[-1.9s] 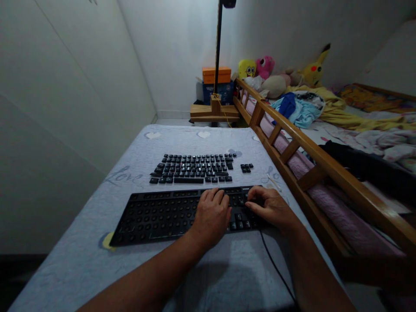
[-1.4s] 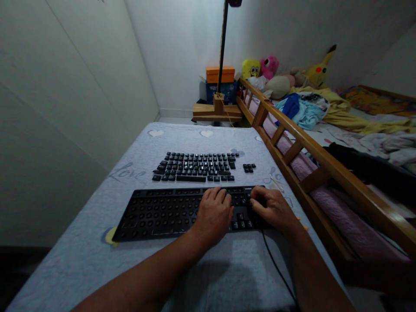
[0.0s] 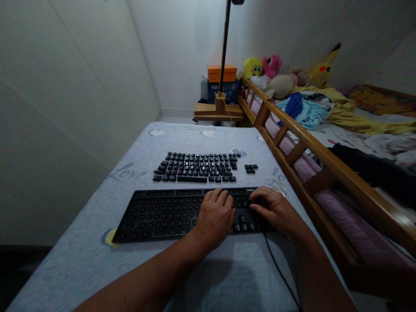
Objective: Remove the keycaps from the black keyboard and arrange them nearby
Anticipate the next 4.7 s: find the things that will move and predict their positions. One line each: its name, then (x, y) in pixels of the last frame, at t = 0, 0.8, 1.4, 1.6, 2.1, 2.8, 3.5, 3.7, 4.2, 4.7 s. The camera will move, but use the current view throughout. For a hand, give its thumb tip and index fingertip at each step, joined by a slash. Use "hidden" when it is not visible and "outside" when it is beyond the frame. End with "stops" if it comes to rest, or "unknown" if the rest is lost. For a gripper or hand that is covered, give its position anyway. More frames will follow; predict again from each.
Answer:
wire keycap puller with black handle: (260, 201) (259, 200) (259, 201) (259, 199) (258, 193) (255, 193) (254, 189) (253, 186) (253, 186) (254, 195)
right hand: (252, 205)/(249, 201) (252, 203)/(249, 201) (251, 203)/(248, 201) (252, 202)/(249, 201) (251, 197)/(250, 197) (249, 196)/(248, 197) (247, 194)/(247, 195) (247, 193)/(247, 194) (247, 191)/(247, 193) (249, 198)/(247, 198)

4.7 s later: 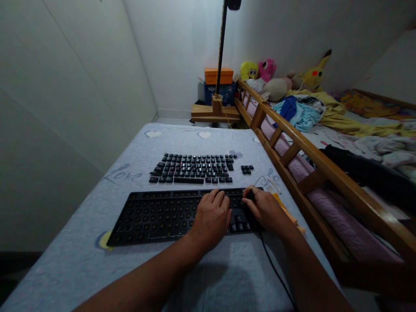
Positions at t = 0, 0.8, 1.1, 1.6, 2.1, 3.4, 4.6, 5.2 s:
wire keycap puller with black handle: (250, 195) (248, 184) (244, 191) (248, 192) (243, 199) (258, 170) (257, 205) (262, 216)
black keycap: (240, 204) (240, 204) (233, 202) (230, 199) (232, 198) (254, 171) stops
left hand: (230, 209)/(230, 200) (230, 209)/(230, 200) (233, 209)/(232, 200) (229, 202)/(231, 199) (230, 202)/(232, 198) (229, 209)/(232, 202) (227, 210)/(233, 210) (229, 211)/(233, 210)
right hand: (245, 198)/(243, 199) (241, 190)/(241, 190) (236, 196)/(235, 197) (240, 192)/(238, 196) (236, 202)/(231, 201) (256, 173)/(253, 171) (257, 198)/(252, 204) (252, 219)/(254, 220)

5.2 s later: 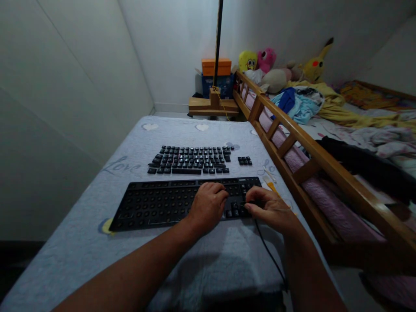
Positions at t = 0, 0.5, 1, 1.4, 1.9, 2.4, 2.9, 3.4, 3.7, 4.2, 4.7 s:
wire keycap puller with black handle: (256, 202) (249, 206) (245, 208) (251, 204) (253, 205) (253, 208) (248, 207) (247, 206) (246, 204) (244, 191) (247, 197)
left hand: (225, 199)/(229, 198) (225, 200)/(228, 200) (225, 200)/(228, 200) (226, 200)/(228, 200) (226, 199)/(229, 200) (225, 200)/(228, 200) (225, 200)/(228, 200) (225, 200)/(228, 200) (227, 201)/(229, 201) (228, 201)/(229, 201) (232, 208)/(237, 198)
right hand: (246, 205)/(249, 206) (243, 209)/(244, 212) (241, 210)/(243, 214) (246, 206)/(247, 208) (248, 208)/(247, 211) (246, 209)/(245, 212) (239, 207)/(242, 210) (241, 208)/(237, 205) (240, 207)/(237, 205) (237, 199)/(235, 198) (240, 204)/(239, 203)

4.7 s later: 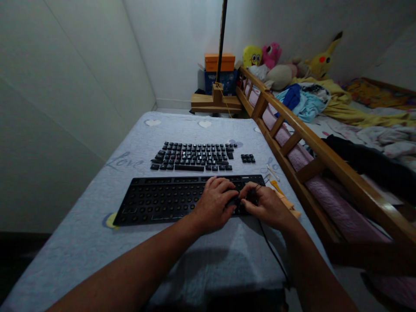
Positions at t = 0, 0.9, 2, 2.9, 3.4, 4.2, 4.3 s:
wire keycap puller with black handle: (250, 195) (252, 198) (261, 168) (259, 168) (270, 168) (252, 207) (252, 208)
black keycap: (237, 200) (242, 187) (252, 165) stops
left hand: (234, 205)/(240, 196) (236, 202)/(236, 197) (232, 198)/(236, 192) (231, 199)/(235, 194) (230, 196)/(235, 195) (228, 201)/(233, 201) (228, 202)/(233, 201)
right hand: (244, 201)/(242, 200) (249, 198)/(243, 203) (254, 167)/(251, 164) (252, 167)/(250, 164) (271, 155)/(261, 160) (244, 210)/(242, 208) (243, 211)/(241, 209)

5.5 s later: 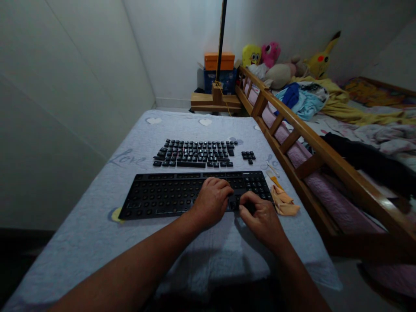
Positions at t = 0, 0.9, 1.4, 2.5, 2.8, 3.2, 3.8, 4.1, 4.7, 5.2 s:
wire keycap puller with black handle: (249, 206) (255, 202) (252, 196) (250, 191) (247, 195) (248, 200) (248, 201) (246, 202) (246, 205) (246, 212)
right hand: (242, 207)/(241, 211) (247, 203)/(246, 205) (243, 198)/(245, 200) (241, 197)/(243, 198) (239, 201)/(240, 204) (239, 204)/(239, 205) (240, 205)/(239, 205) (238, 207)/(237, 205) (239, 206)/(237, 206) (240, 210)/(236, 210)

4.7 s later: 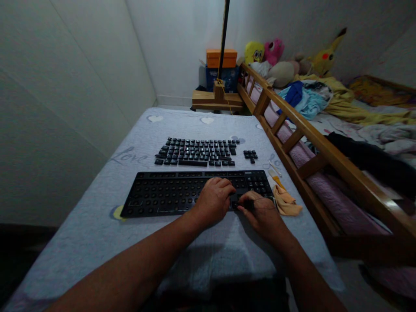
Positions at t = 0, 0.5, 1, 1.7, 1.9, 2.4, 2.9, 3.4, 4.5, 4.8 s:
wire keycap puller with black handle: (248, 205) (248, 212) (252, 209) (251, 202) (250, 204) (250, 194) (241, 197) hidden hidden hidden
black keycap: (233, 205) (233, 205) (233, 205) (236, 197) (236, 196) (241, 186) (237, 190) (254, 166) (249, 164) (249, 165)
right hand: (241, 205)/(239, 206) (242, 209)/(238, 209) (244, 207)/(241, 206) (243, 199)/(240, 199) (243, 199)/(239, 202) (248, 191)/(238, 188) (239, 196)/(234, 193) (255, 166)/(252, 163) (253, 165)/(248, 162) (251, 165)/(250, 163)

